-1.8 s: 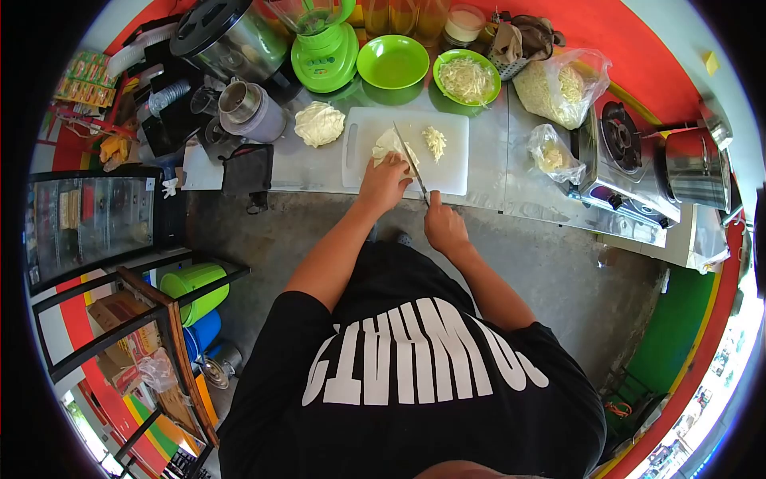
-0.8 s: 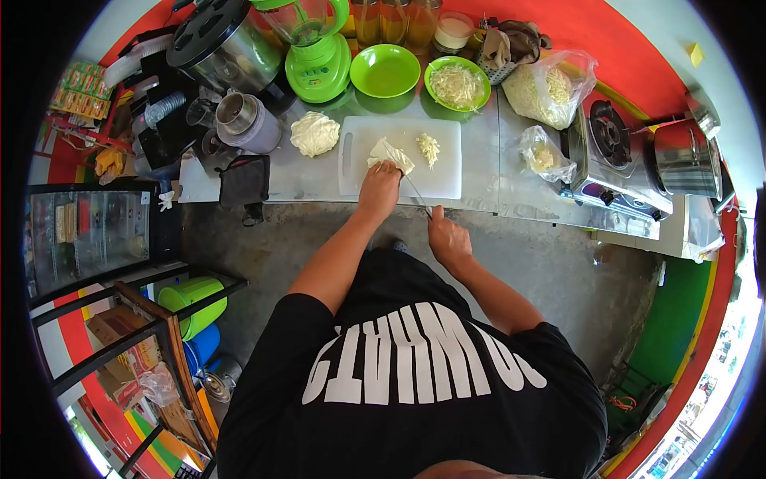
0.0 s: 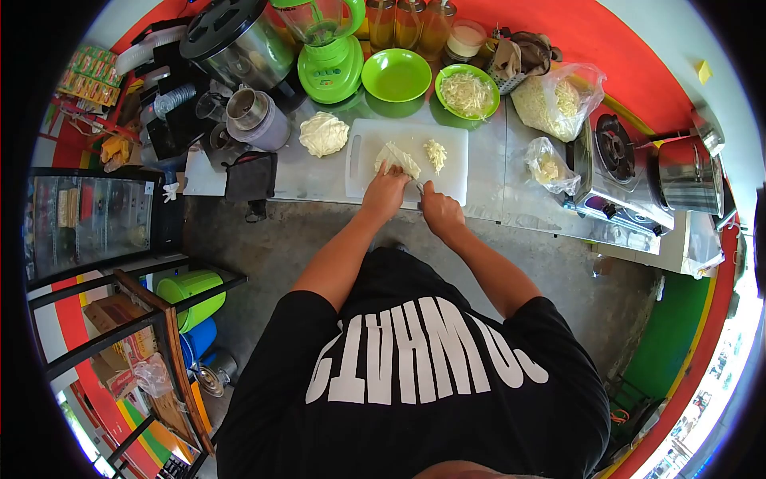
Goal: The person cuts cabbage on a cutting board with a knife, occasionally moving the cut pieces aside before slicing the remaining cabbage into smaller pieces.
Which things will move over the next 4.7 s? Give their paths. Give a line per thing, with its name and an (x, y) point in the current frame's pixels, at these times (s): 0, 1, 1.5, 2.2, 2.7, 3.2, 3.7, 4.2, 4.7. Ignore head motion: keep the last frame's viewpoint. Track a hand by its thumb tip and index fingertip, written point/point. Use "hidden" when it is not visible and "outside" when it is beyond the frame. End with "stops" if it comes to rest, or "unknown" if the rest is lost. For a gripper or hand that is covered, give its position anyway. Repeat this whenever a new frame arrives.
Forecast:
kitchen knife: (410, 176) (408, 173) (404, 166) (444, 195) (421, 195) (432, 202) (422, 190) (424, 179) (418, 169)
broad cabbage leaf piece: (393, 160) (384, 165) (334, 168) stops
narrow cabbage stem strip: (407, 162) (406, 157) (406, 157) (408, 160) (359, 153) (387, 154) (400, 157) stops
left hand: (401, 183)/(406, 179) (390, 177)/(388, 178) (338, 180)/(341, 169) (392, 161)/(400, 155) (354, 154)/(353, 144) (389, 155)/(388, 152) (395, 163)/(402, 159) (399, 161)/(403, 162) (401, 164)/(403, 158)
right hand: (422, 198)/(432, 195) (423, 200)/(428, 195) (416, 196)/(427, 196) (448, 234)/(457, 225) (427, 233)/(434, 227) (436, 236)/(440, 233) (426, 222)/(431, 221) (427, 209)/(435, 207) (417, 200)/(427, 201)

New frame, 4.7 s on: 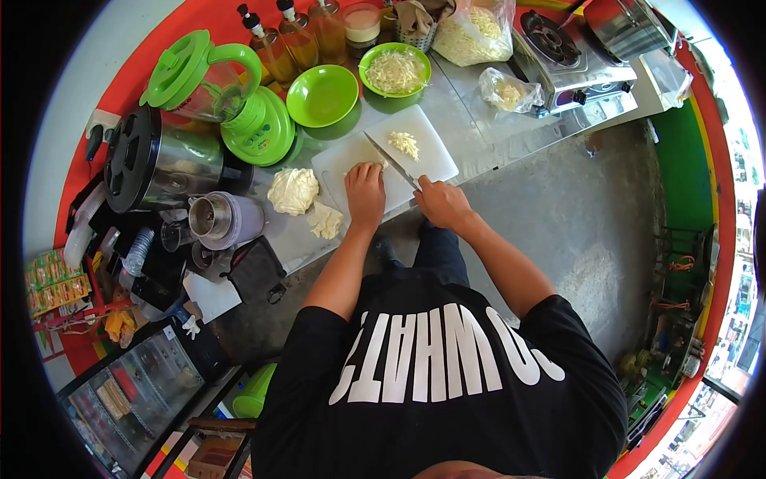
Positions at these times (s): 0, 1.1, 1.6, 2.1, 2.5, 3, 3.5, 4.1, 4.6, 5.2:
kitchen knife: (399, 168) (389, 166) (390, 169) (389, 174) (388, 175) (383, 169) stops
right hand: (417, 196)/(425, 190) (418, 189)/(420, 186) (416, 194)/(418, 188) (413, 203)/(414, 198) (411, 204)/(413, 198) (408, 202)/(411, 194) (410, 201)/(413, 194) (410, 210)/(412, 199) (405, 205)/(408, 198) (402, 198)/(404, 190)

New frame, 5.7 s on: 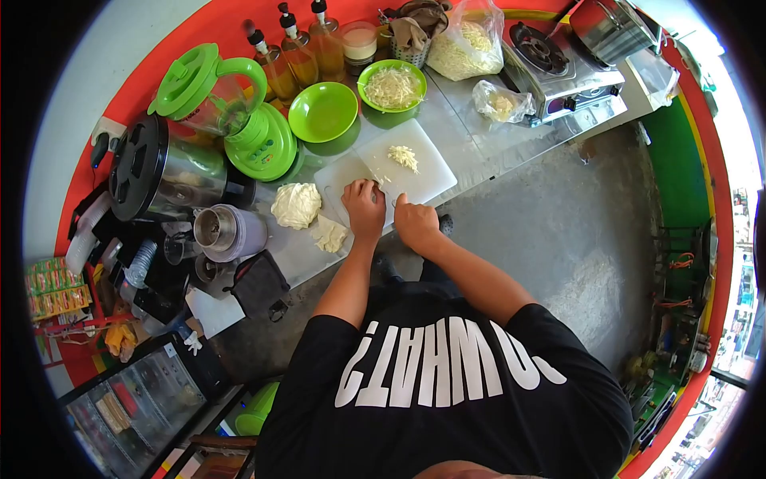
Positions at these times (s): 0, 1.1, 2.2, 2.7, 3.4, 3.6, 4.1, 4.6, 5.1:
kitchen knife: (379, 183) (378, 182) (380, 190) (376, 185) (382, 187) (381, 189) (390, 192) (391, 184) (398, 183)
left hand: (378, 190)/(376, 185) (377, 189)/(374, 182) (373, 188)/(373, 182) (373, 189)/(372, 182) (371, 184)/(371, 179) (371, 184)/(370, 178) (377, 185)/(374, 177) (377, 193)/(374, 181) (365, 201)/(359, 185)
right hand: (404, 216)/(406, 209) (403, 213)/(406, 206) (401, 220)/(403, 213) (396, 218)/(399, 210) (399, 212)/(407, 206) (393, 214)/(405, 212) (403, 214)/(416, 213) (412, 207)/(420, 203) (427, 206)/(435, 200)

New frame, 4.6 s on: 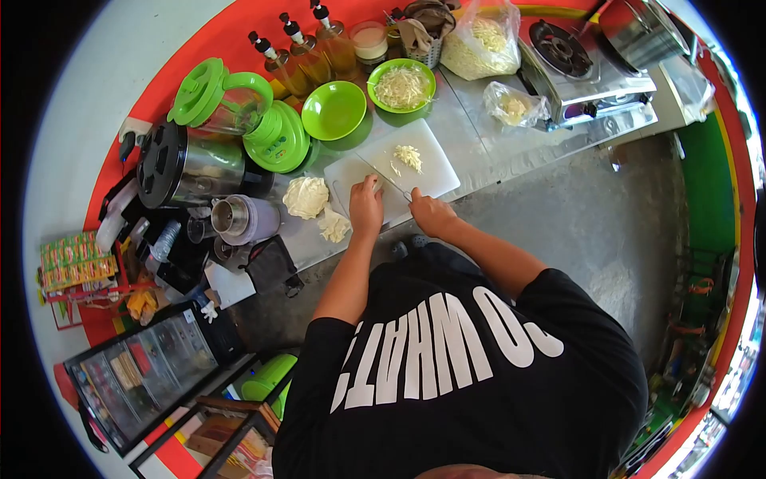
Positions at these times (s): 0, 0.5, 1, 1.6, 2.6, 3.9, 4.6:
left hand: (380, 192)/(376, 180) (366, 199)/(362, 183) (380, 189)/(377, 189) (380, 194)/(380, 189) (373, 202)/(379, 196) (376, 201)/(376, 191) (376, 199)/(376, 190)

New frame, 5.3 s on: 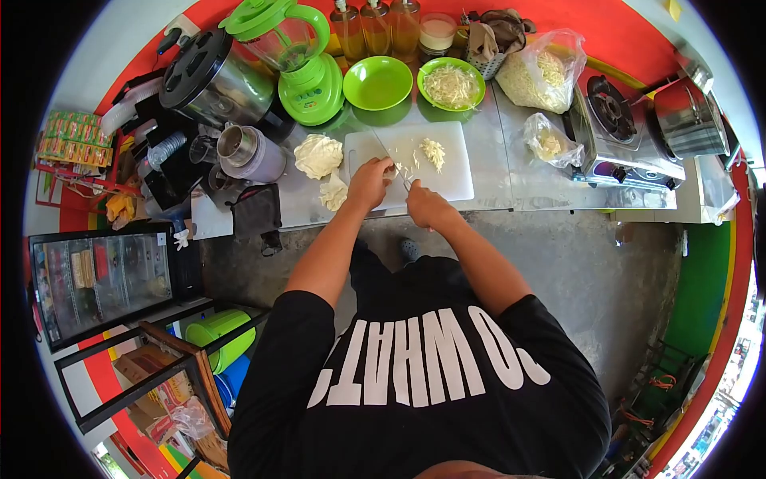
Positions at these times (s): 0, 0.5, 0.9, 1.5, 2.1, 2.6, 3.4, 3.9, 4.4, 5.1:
right hand: (418, 208)/(419, 196) (421, 221)/(423, 205) (417, 212)/(419, 198) (413, 206)/(416, 189) (415, 203)/(418, 193) (419, 210)/(423, 199) (418, 205)/(430, 199) (425, 200)/(436, 198) (425, 200)/(428, 196) (418, 206)/(422, 197)

